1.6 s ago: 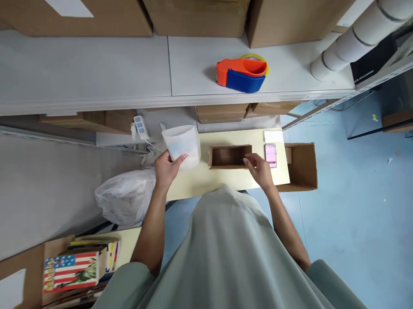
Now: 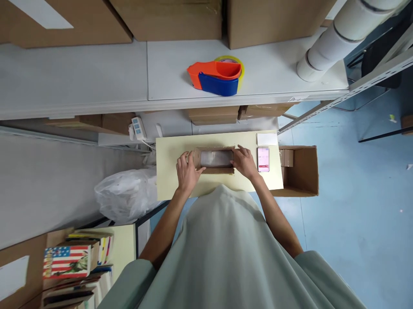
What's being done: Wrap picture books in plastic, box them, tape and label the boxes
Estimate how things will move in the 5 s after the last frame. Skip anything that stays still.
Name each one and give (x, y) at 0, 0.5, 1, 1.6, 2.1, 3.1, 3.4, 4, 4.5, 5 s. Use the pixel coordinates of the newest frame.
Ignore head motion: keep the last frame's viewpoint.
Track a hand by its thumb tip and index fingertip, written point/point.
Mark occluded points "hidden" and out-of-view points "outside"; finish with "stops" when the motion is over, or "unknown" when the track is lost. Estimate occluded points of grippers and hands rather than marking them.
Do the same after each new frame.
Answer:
orange and blue tape dispenser: (217, 76) (217, 76) (217, 76) (217, 76) (217, 76) (215, 76) (221, 73) (205, 155) (206, 173) (208, 185)
left hand: (204, 165)/(194, 151) (213, 173)/(200, 154) (201, 161)/(196, 148) (203, 168)/(201, 159) (209, 175)/(204, 160) (174, 117)/(181, 115) (163, 130)/(170, 129) (159, 169)/(159, 157) (171, 176)/(176, 178) (186, 178)/(194, 182)
right hand: (232, 161)/(230, 149) (226, 148)/(234, 139) (234, 157)/(232, 154) (236, 164)/(234, 157) (235, 167)/(233, 159) (218, 88)/(224, 69) (213, 86)/(222, 72) (203, 167)/(204, 150) (204, 186)/(208, 172) (202, 189)/(216, 184)

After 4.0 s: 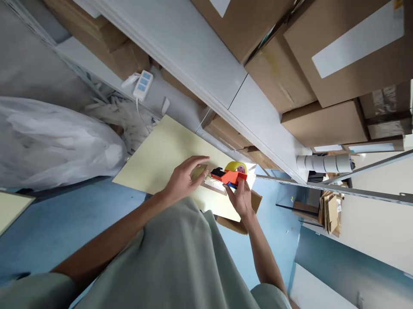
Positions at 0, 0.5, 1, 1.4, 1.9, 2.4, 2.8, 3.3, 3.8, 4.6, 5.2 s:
small cardboard box: (212, 180) (212, 180) (212, 180) (212, 180) (212, 180) (212, 178) (216, 180) (218, 181) (220, 183) (224, 187) (223, 189)
orange and blue tape dispenser: (230, 175) (223, 190) (217, 201) (239, 196) (236, 188) (236, 187) (237, 190) (235, 191) (234, 192) (236, 200) (248, 210)
left hand: (206, 170)/(211, 160) (208, 181)/(209, 184) (206, 186)/(204, 191) (188, 170)/(188, 173) (200, 169)/(199, 171) (198, 172)/(196, 166) (208, 173)/(206, 172) (205, 171)/(205, 172) (208, 173)/(204, 170) (213, 177)/(210, 176) (212, 178)/(209, 176)
right hand: (225, 184)/(233, 172) (218, 201)/(225, 190) (214, 202)/(224, 203) (236, 196)/(249, 203) (232, 186)/(245, 194) (233, 186)/(245, 193) (235, 190)/(246, 196) (234, 190)/(241, 196) (234, 191)/(238, 195) (238, 199)/(241, 204) (249, 210)/(254, 216)

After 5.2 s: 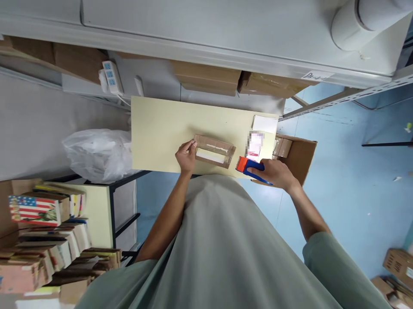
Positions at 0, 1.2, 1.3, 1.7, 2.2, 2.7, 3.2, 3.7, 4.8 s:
small cardboard box: (214, 151) (215, 153) (215, 154) (202, 154) (183, 149) (171, 137) (165, 142) (175, 141) (173, 145)
orange and blue tape dispenser: (252, 169) (248, 165) (247, 165) (235, 158) (219, 148) (201, 153) (214, 160) (225, 162) (214, 155)
left hand: (195, 142)/(195, 141) (197, 143)/(196, 141) (196, 143)/(196, 142) (183, 148)/(183, 146) (167, 143)/(172, 142) (159, 149)/(160, 145) (166, 139)/(168, 127) (195, 136)/(197, 123) (197, 137)/(198, 122)
right hand: (250, 169)/(263, 175) (244, 165)/(253, 167) (242, 165)/(252, 167) (230, 159)/(238, 160) (215, 145)/(220, 153) (196, 151)/(202, 156) (209, 165)/(221, 161) (218, 170)/(225, 160) (208, 162)/(215, 153)

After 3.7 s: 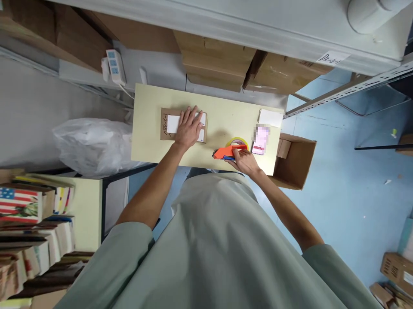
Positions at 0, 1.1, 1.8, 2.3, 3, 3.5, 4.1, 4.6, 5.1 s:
small cardboard box: (183, 125) (180, 130) (181, 132) (181, 138) (183, 137) (183, 138) (176, 135) stops
orange and blue tape dispenser: (232, 152) (219, 147) (221, 145) (209, 155) (225, 138) (225, 137) (193, 153) (208, 142) (219, 120)
left hand: (203, 124)/(204, 112) (204, 124)/(205, 110) (205, 127)/(207, 114) (202, 140)/(209, 133) (201, 141)/(207, 136) (202, 144)/(208, 137) (192, 131)/(189, 121) (190, 133)/(189, 123) (191, 135)/(191, 125)
right hand: (225, 160)/(231, 151) (213, 154)/(221, 145) (215, 152)/(222, 146) (204, 162)/(208, 156) (219, 145)/(225, 138) (220, 144)/(223, 135) (195, 158)/(193, 157) (210, 146)/(207, 143) (215, 127)/(217, 122)

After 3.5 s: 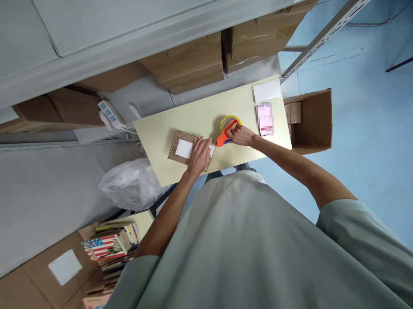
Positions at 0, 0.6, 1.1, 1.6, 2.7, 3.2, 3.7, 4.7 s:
small cardboard box: (191, 151) (184, 150) (184, 150) (184, 150) (181, 153) (183, 155) (175, 158) (171, 169)
orange and blue tape dispenser: (228, 131) (207, 159) (215, 143) (216, 118) (222, 148) (217, 133) (216, 133) outside
left hand: (210, 149)/(213, 139) (196, 140)/(189, 132) (195, 143)/(190, 133) (197, 144)/(193, 134) (200, 154)/(200, 145) (206, 158)/(205, 147) (205, 152)/(204, 143) (142, 103)/(141, 88)
right hand: (227, 140)/(226, 130) (210, 162)/(208, 162) (219, 146)/(214, 144) (215, 126)/(215, 120) (227, 151)/(221, 149) (219, 140)/(217, 135) (210, 137)/(217, 134) outside

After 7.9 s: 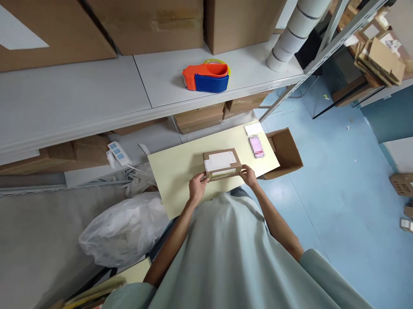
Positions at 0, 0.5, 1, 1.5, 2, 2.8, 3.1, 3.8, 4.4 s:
white label sheet: (253, 129) (253, 129) (253, 129) (250, 128) (252, 126) (260, 121) (267, 120) (268, 126) (270, 130)
left hand: (208, 178)/(209, 174) (202, 174)/(201, 169) (245, 140)/(242, 134) (245, 136)/(242, 129) (248, 129)/(245, 128) (257, 120)/(257, 124) (257, 132)/(257, 126) (254, 137)/(256, 129) (275, 127)/(269, 136)
right hand: (239, 172)/(238, 168) (244, 159)/(240, 156) (260, 129)/(259, 129) (258, 130)/(256, 129) (260, 126)/(257, 126) (265, 121)/(260, 126) (271, 121)/(268, 127) (275, 126)/(272, 132) (269, 139)/(267, 140)

